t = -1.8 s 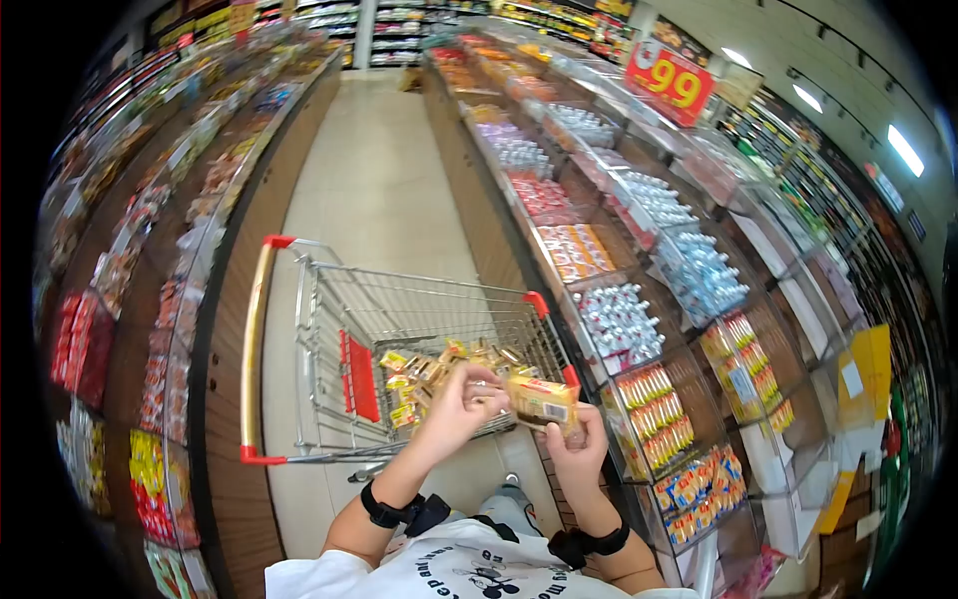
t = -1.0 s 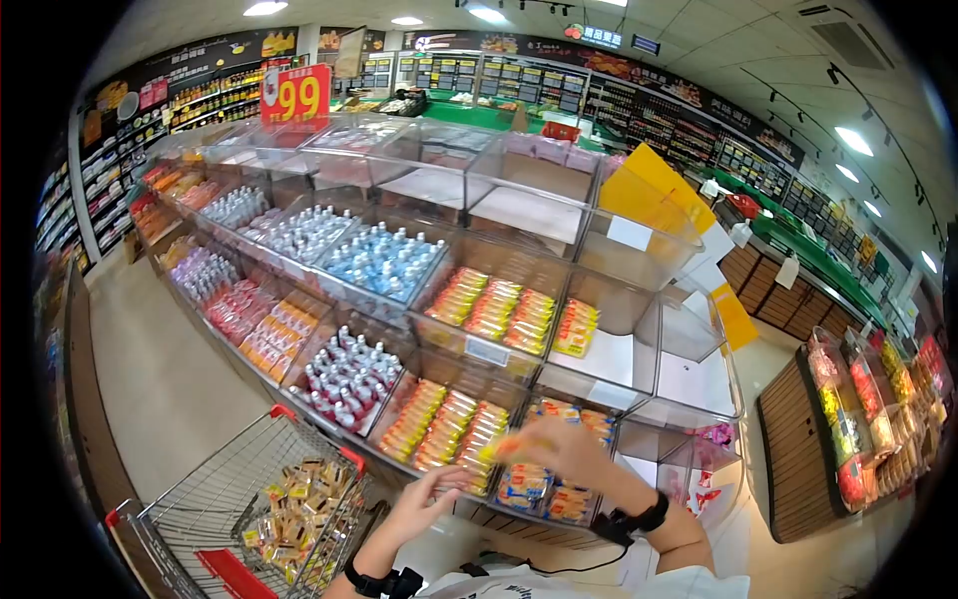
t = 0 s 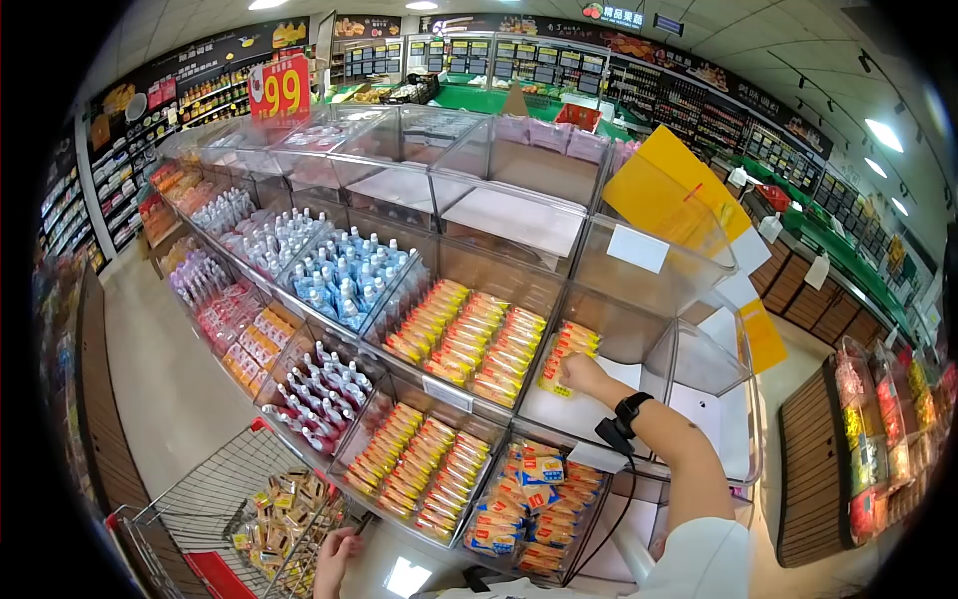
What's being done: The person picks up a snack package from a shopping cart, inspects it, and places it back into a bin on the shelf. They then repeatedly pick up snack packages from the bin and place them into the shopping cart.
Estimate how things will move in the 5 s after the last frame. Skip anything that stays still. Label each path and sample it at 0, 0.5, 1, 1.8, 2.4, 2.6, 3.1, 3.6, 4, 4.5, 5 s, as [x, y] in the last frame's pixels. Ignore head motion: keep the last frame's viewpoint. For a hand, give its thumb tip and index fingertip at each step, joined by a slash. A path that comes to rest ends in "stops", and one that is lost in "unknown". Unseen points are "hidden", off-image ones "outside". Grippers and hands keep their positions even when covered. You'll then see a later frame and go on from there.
yellow wrapped snack cake: [558, 377] [562, 379] hidden hidden hidden hidden hidden hidden hidden hidden [524, 448]
yellow wrapped snack cake: hidden hidden hidden hidden hidden hidden [207, 506] hidden hidden hidden outside
left hand: [347, 539]/[350, 532] [319, 559]/[324, 553] [262, 583]/[266, 578] outside [216, 596]/[221, 597] unknown
right hand: [563, 382]/[568, 374] [577, 383]/[585, 373] [488, 426]/[498, 404] [146, 546]/[132, 532] [305, 491]/[306, 485] unknown

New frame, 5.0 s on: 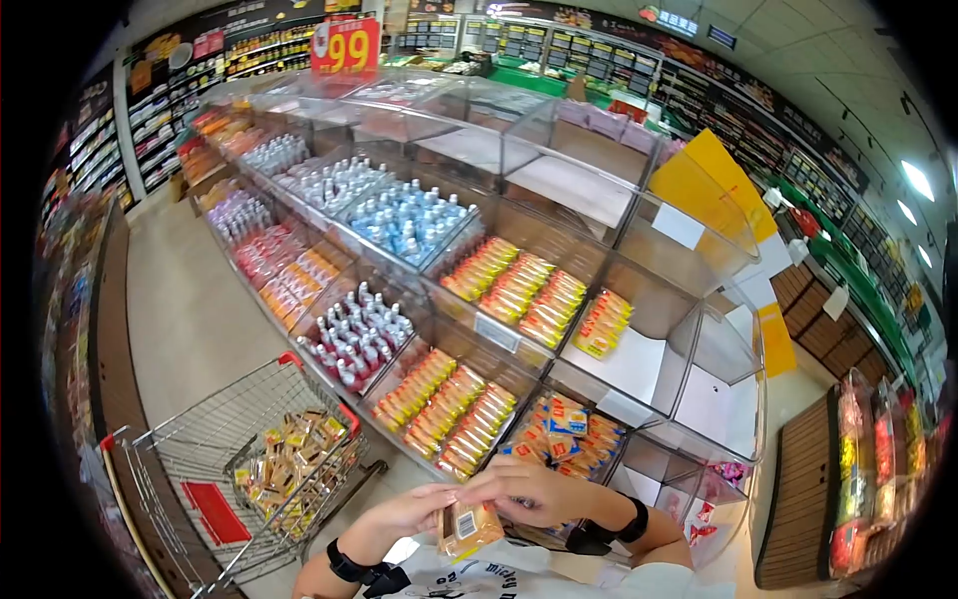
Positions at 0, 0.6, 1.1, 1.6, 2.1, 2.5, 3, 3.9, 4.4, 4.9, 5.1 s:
yellow wrapped snack cake: [469, 529] [606, 326] [587, 350] [590, 349] [575, 354] stops
yellow wrapped snack cake: hidden hidden hidden hidden hidden hidden hidden [304, 471] [256, 469] [180, 559] [167, 564]
left hand: [454, 489]/[472, 490] [378, 421]/[396, 418] [302, 480]/[312, 475] [290, 489]/[300, 481] [244, 540]/[240, 533] [227, 574]/[224, 569] [215, 554]/[215, 552] [211, 522]/[211, 521] [222, 569]/[222, 566] [187, 575]/[177, 565] [166, 573]/[169, 573]
right hand: [491, 510]/[468, 495] [623, 328]/[628, 312] [594, 351]/[602, 340] [596, 342]/[608, 336] [476, 419]/[477, 421] [311, 483]/[315, 486] [289, 454]/[298, 453] [303, 474]/[312, 474] [259, 477]/[260, 471] [177, 558]/[166, 547] [163, 556]/[153, 535]

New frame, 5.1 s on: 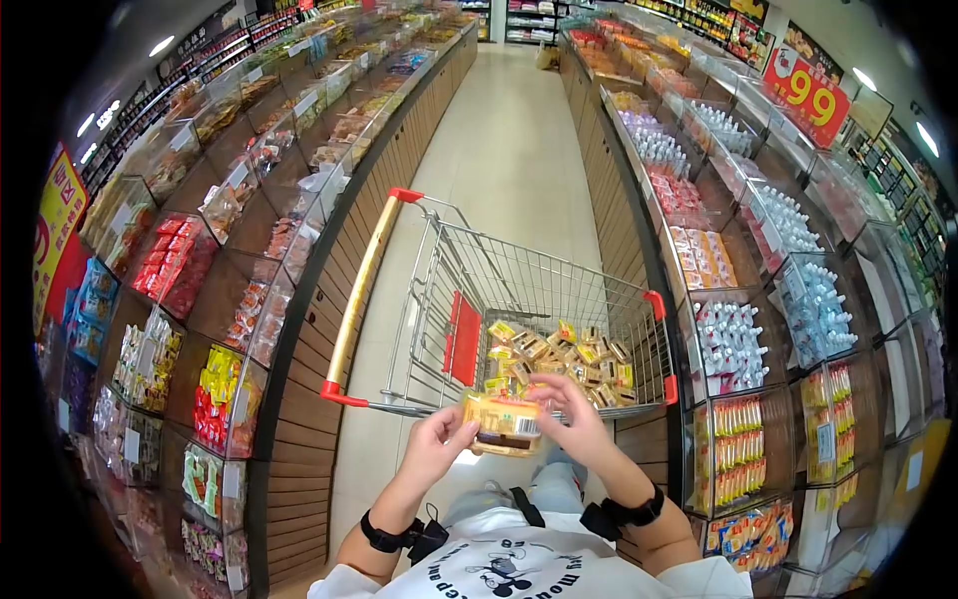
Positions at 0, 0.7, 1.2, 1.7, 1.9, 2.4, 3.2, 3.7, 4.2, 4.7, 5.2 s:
yellow wrapped snack cake: [503, 424] [594, 463] [867, 477] [839, 501] [834, 498] stops
left hand: [478, 427]/[475, 425] [574, 446]/[592, 460] [740, 447]/[739, 458] [715, 420]/[713, 426] [705, 422]/[704, 426] [702, 427]/[698, 432] [586, 419]/[588, 422] [542, 435]/[544, 434] [490, 418]/[490, 416] [505, 382]/[502, 386] [524, 361]/[521, 364]
right hand: [528, 421]/[526, 384] [652, 484]/[661, 431] [862, 496]/[869, 490] [838, 508]/[843, 506] [830, 506]/[835, 503] [829, 501]/[837, 496] [824, 513]/[826, 511] [810, 468]/[813, 464] [626, 397]/[627, 391] [602, 395]/[608, 393] [594, 387]/[607, 384]

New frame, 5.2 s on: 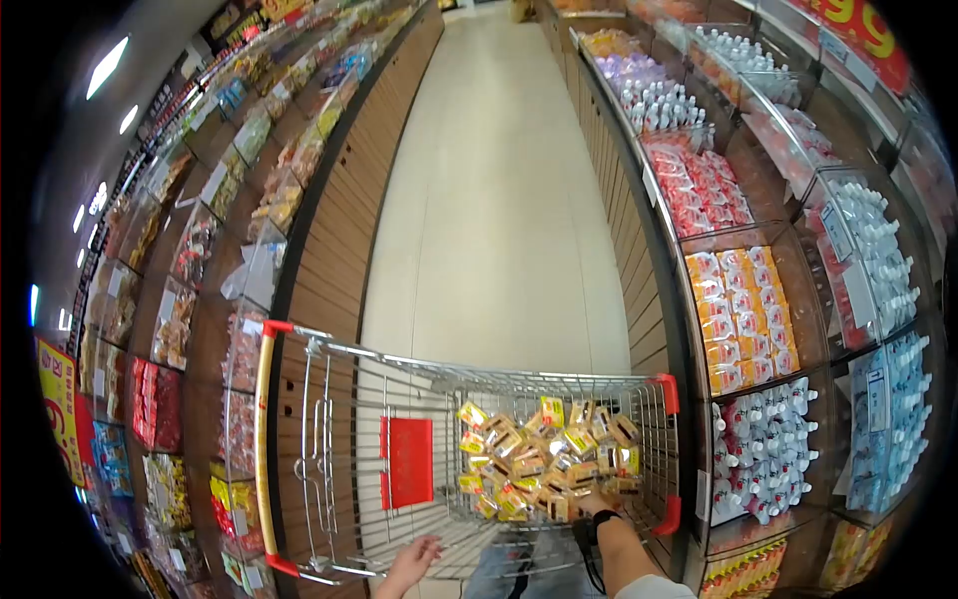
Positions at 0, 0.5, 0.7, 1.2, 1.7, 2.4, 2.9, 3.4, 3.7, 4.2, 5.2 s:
yellow wrapped snack cake: [585, 493] [505, 523] outside hidden hidden hidden hidden hidden hidden hidden hidden
left hand: [434, 549]/[438, 543] [402, 566]/[406, 556] outside unknown
right hand: [574, 504]/[597, 488] [497, 549]/[526, 517] outside unknown

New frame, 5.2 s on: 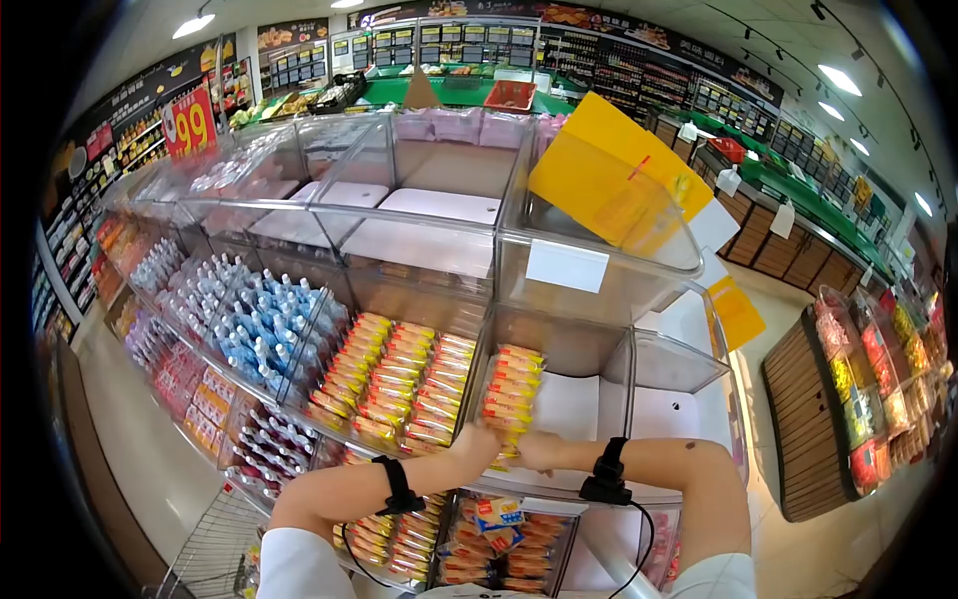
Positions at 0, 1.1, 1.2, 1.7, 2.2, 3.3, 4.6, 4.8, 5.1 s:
yellow wrapped snack cake: [506, 448] [488, 466] stops
left hand: [487, 453]/[487, 443] [487, 447]/[493, 425] [462, 469]/[464, 448] outside outside outside unknown
right hand: [503, 464]/[532, 467] [510, 474]/[538, 477] [512, 477]/[537, 476] [549, 500]/[553, 485] outside [263, 558]/[256, 554] unknown

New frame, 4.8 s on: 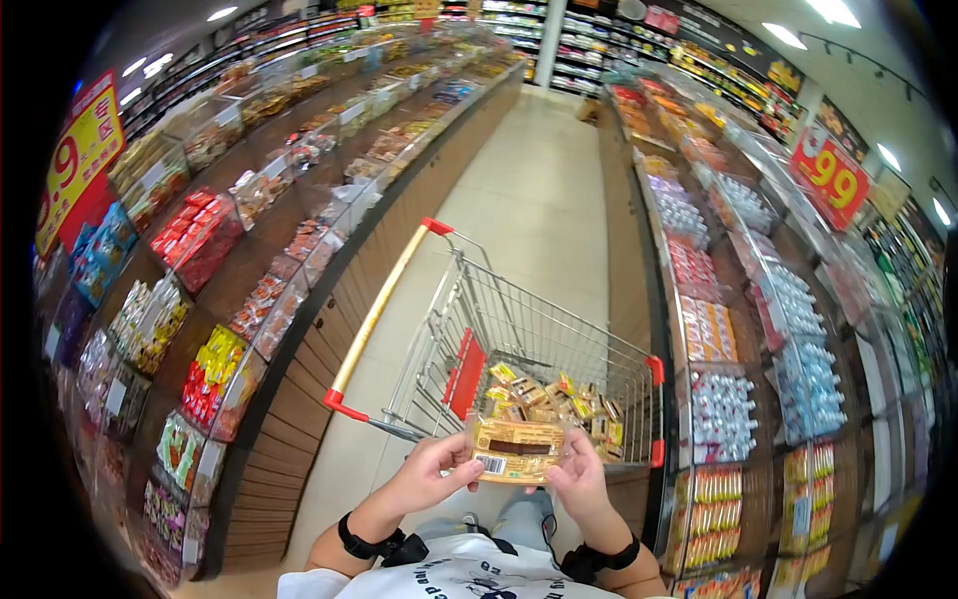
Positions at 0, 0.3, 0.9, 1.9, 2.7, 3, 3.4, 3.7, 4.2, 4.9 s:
yellow wrapped snack cake: [515, 452] [566, 504] [617, 522] [820, 558] [794, 570] [795, 569] [794, 568] [801, 567] [801, 567] hidden
left hand: [480, 464]/[489, 454] [548, 494]/[551, 483] [660, 524]/[661, 513] [820, 562]/[826, 552] [760, 508]/[758, 507] [735, 512]/[734, 512] [697, 513]/[696, 511] [670, 515]/[670, 513] [573, 498]/[576, 495] [482, 464]/[484, 459]
right hand: [543, 467]/[550, 436] [555, 542]/[568, 504] [610, 543]/[609, 517] [821, 572]/[833, 562] [792, 579]/[796, 575] [790, 579]/[795, 576] [792, 577]/[794, 574] [799, 571]/[808, 564] [814, 577]/[814, 577] [634, 515]/[637, 510]

